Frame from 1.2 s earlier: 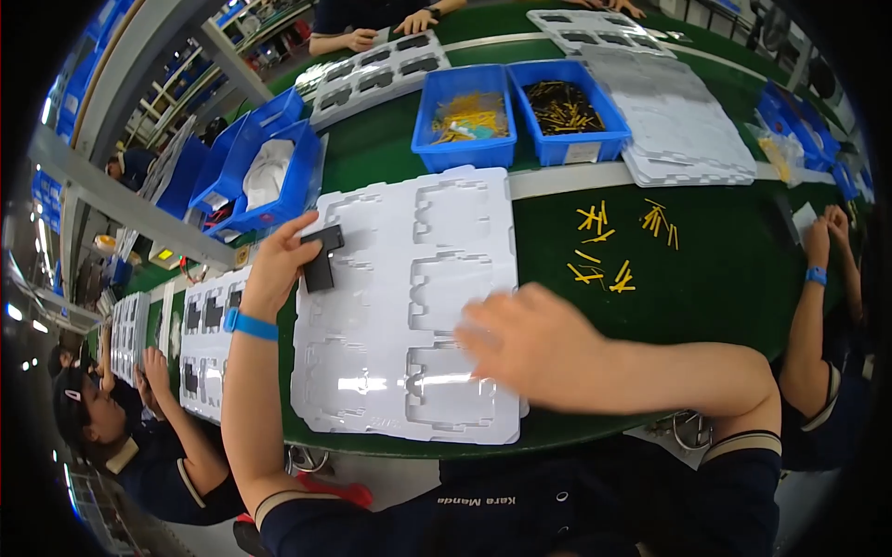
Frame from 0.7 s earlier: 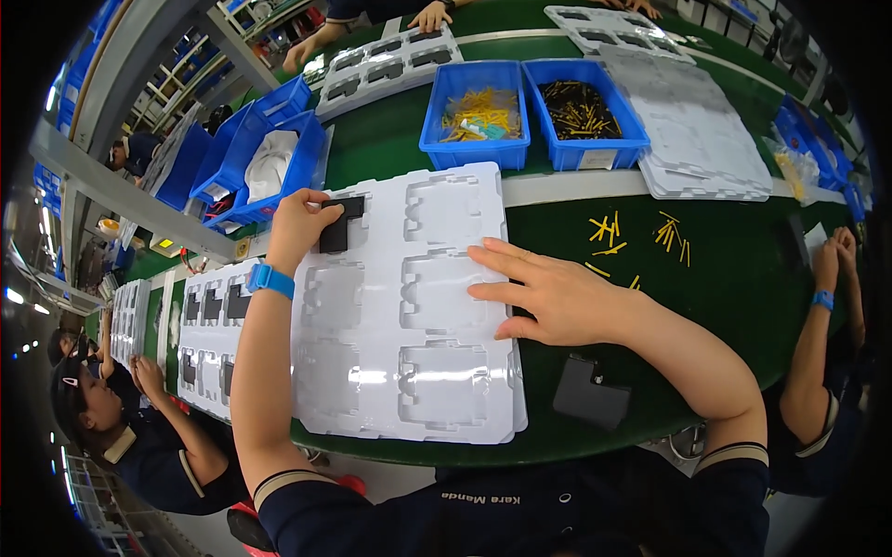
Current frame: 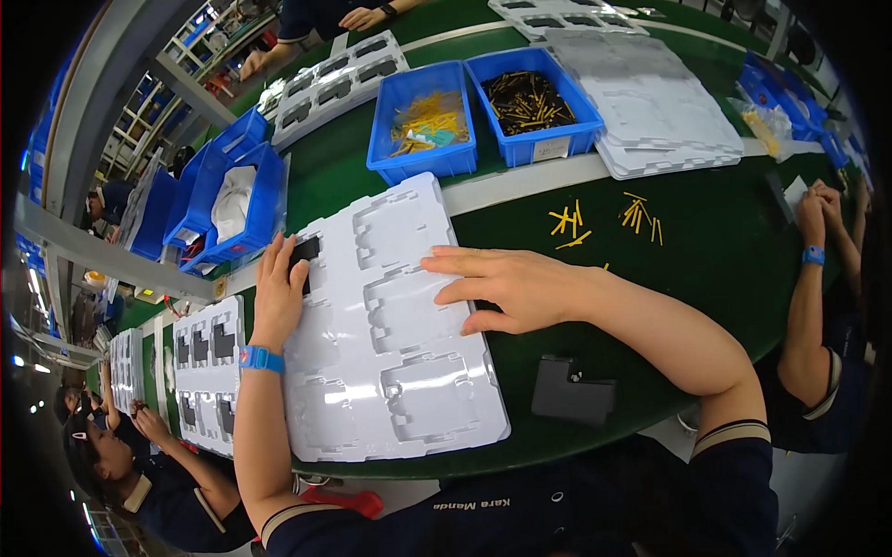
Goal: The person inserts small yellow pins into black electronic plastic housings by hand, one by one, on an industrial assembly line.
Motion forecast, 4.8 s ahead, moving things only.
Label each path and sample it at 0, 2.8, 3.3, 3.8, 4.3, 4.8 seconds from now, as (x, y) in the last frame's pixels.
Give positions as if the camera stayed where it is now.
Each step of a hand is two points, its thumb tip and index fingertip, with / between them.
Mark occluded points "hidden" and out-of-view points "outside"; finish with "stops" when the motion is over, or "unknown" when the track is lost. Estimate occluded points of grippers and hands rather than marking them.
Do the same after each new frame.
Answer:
white plastic tray: (360, 320) (355, 299) stops
black L-shaped housing: (567, 394) (567, 394) (563, 396) (571, 290) stops
small yellow and black pin strip: hidden hidden hidden (624, 234) (608, 232) (580, 265)
right hand: (470, 328)/(450, 300) (628, 218)/(623, 208) (629, 224)/(629, 218) (627, 222)/(631, 214) (622, 235)/(611, 228) (588, 274)/(586, 259)

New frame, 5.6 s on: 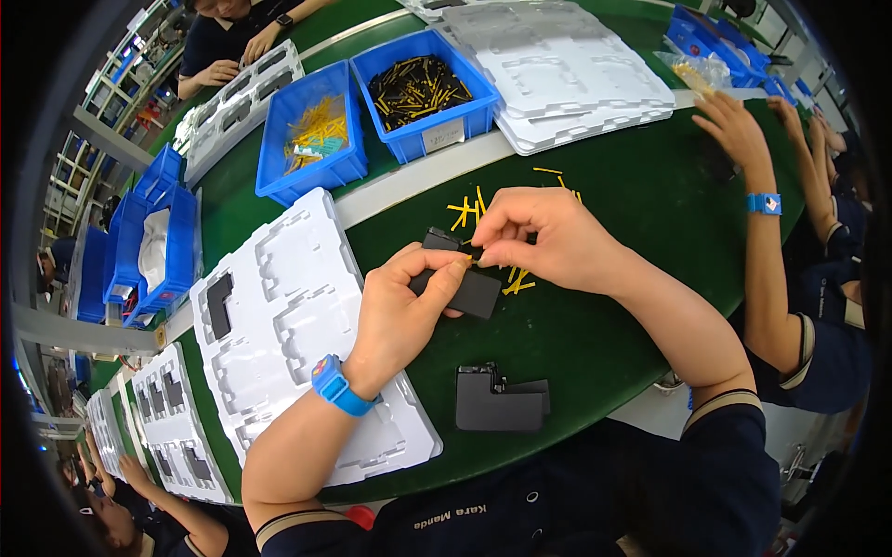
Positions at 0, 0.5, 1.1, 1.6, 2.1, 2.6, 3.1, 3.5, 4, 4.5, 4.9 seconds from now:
black L-shaped housing: (463, 283) (462, 290) (454, 275) (448, 269) (448, 271) (455, 276) (453, 277) (455, 276) (457, 280) (464, 280) (474, 288)
small yellow and black pin strip: (474, 260) (467, 270) (470, 219) (451, 233) hidden hidden hidden hidden hidden hidden hidden
left hand: (460, 266)/(465, 267) (462, 271)/(464, 273) (455, 272)/(441, 236) (454, 278)/(438, 250) (453, 275)/(441, 248) (455, 278)/(445, 234) (452, 274)/(445, 225) (454, 275)/(445, 227) (457, 278)/(444, 234) (467, 283)/(452, 238) (473, 288)/(457, 237)
right hand: (488, 254)/(488, 242) (484, 269)/(484, 261) (480, 229)/(475, 221) (470, 241)/(461, 234) (467, 243)/(464, 237) (458, 239)/(463, 247) (465, 222)/(465, 244) (462, 231)/(467, 248) (460, 243)/(469, 255) (467, 244)/(467, 254) (475, 248)/(477, 257)

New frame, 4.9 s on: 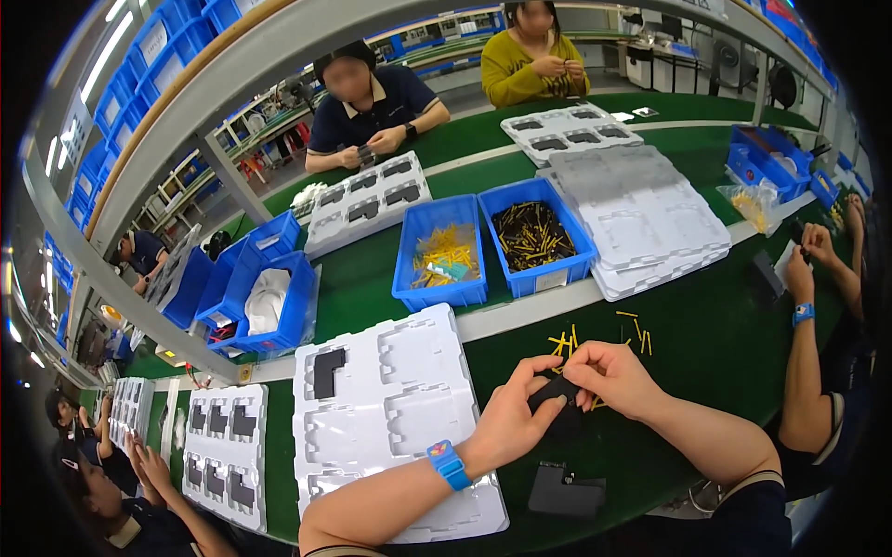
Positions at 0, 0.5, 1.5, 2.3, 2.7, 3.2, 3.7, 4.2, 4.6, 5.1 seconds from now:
black L-shaped housing: (556, 402) (554, 398) (548, 391) (547, 395) (546, 388) (542, 388) (553, 396) (505, 379) (323, 420) (331, 429)
left hand: (559, 401)/(553, 361) (556, 400)/(553, 359) (546, 387)/(545, 354) (546, 395)/(540, 354) (539, 382)/(536, 345) (539, 381)/(537, 343) (550, 399)/(546, 346) (492, 371)/(486, 337) (316, 399)/(306, 384) (326, 418)/(307, 405)
right hand: (567, 371)/(566, 378) (565, 369)/(568, 375) (571, 357)/(562, 366) (555, 373)/(556, 376) (560, 357)/(554, 365) (576, 364)/(565, 356) (560, 365)/(562, 374) (624, 312)/(626, 308) (637, 303)/(643, 301) (622, 323)/(614, 322)

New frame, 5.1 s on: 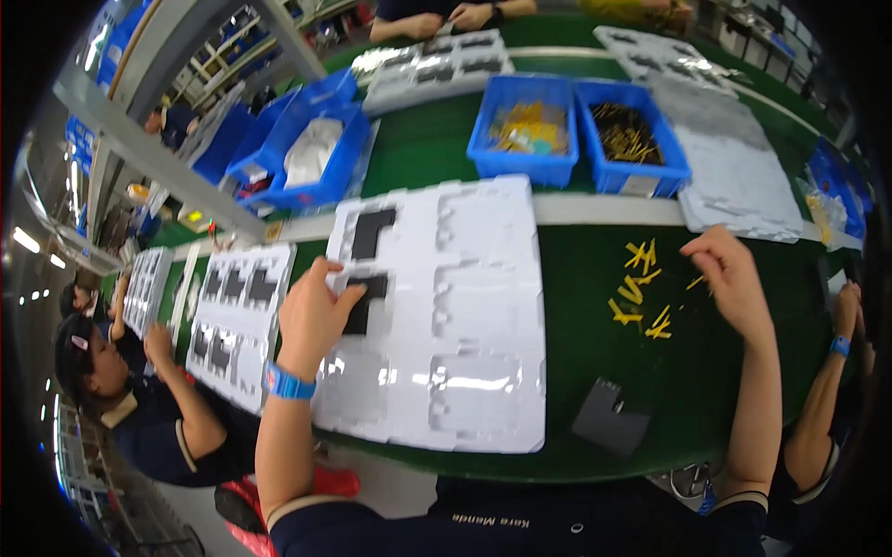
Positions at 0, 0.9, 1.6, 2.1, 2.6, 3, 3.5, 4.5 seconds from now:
black L-shaped housing: (606, 421) (606, 421) (606, 421) (611, 429) (643, 356) (617, 316) (614, 318) (609, 293)
small yellow and black pin strip: (694, 283) (629, 319) (659, 263) (635, 288) (643, 283) (640, 281) (637, 286) (621, 268)
left hand: (356, 289)/(337, 272) (618, 318)/(616, 317) (617, 358)/(619, 330) (579, 438)/(614, 387) (634, 369)/(649, 341) (614, 316)/(612, 287) (613, 313)/(614, 288) (613, 299)/(602, 278)
right hand: (698, 258)/(691, 253) (639, 323)/(641, 313) (671, 273)/(662, 260) (653, 297)/(646, 286) (660, 293)/(655, 287) (653, 290)/(648, 275) (653, 294)/(647, 283) (633, 283)/(625, 273)

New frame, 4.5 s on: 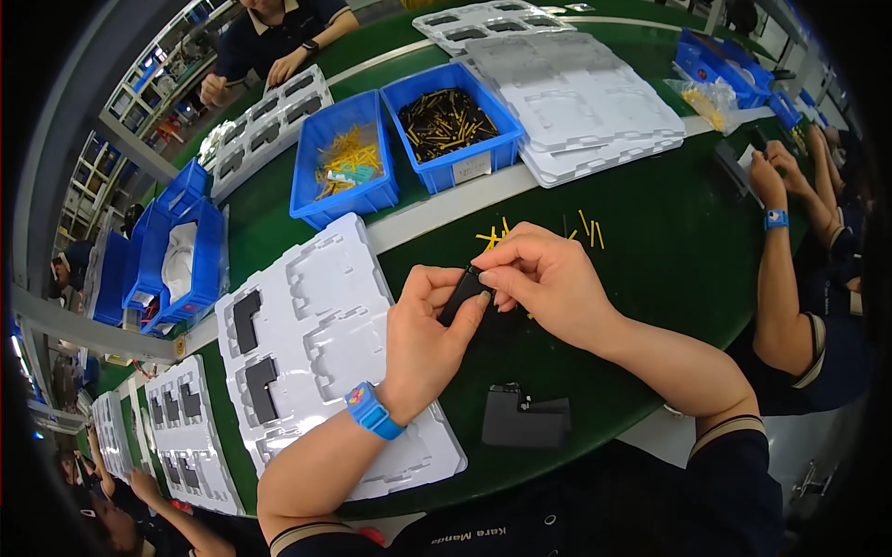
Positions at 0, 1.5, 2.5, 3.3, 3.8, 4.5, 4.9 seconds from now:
black L-shaped housing: (467, 297) (482, 318) (475, 317) stops
left hand: (480, 297)/(460, 281) (479, 302)/(475, 266) (481, 308)/(465, 283) (474, 301)/(470, 267) (479, 302)/(475, 272) (478, 306)/(472, 270) (482, 307)/(475, 279)
right hand: (490, 275)/(478, 268) (491, 269)/(491, 283) (483, 278)/(491, 292) (501, 286)/(495, 281) (502, 290)/(493, 277) (484, 280)/(488, 291) (483, 278)/(489, 293)

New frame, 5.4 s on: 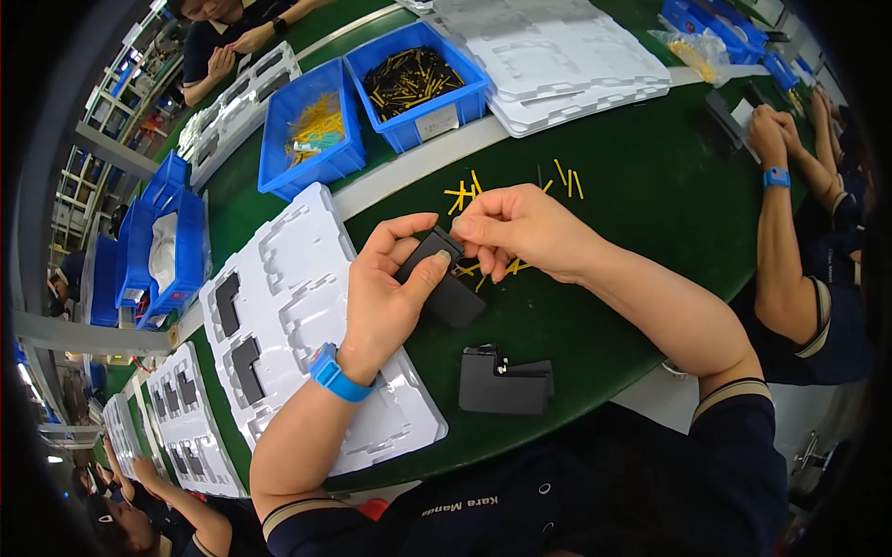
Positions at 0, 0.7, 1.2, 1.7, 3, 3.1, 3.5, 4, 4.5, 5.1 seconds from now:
black L-shaped housing: (440, 278) (447, 287) (330, 334) (275, 439) (271, 425) stops
black L-shaped housing: (496, 386) (496, 386) (496, 386) (496, 386) (496, 386) (496, 386) (496, 386) (496, 386) (504, 376) (493, 332)
small yellow and black pin strip: (546, 187) (546, 187) (546, 187) (510, 215) (435, 240) (412, 259) (448, 261) (456, 222) (445, 223) (453, 212)
left hand: (444, 259)/(431, 219) (453, 273)/(445, 241) (312, 328)/(307, 277) (263, 431)/(253, 423) (294, 367)/(284, 364) (364, 338)/(364, 320) (441, 267)/(441, 265) (443, 285)/(439, 276) (486, 402)/(484, 336) (480, 363)/(476, 297)
right hand: (457, 224)/(461, 242) (456, 241)/(466, 256) (543, 175)/(543, 169) (527, 206)/(534, 197) (482, 215)/(465, 216) (452, 245)/(439, 238) (473, 259)/(468, 254) (475, 216)/(471, 213) (474, 220)/(454, 212) (476, 211)/(467, 207)

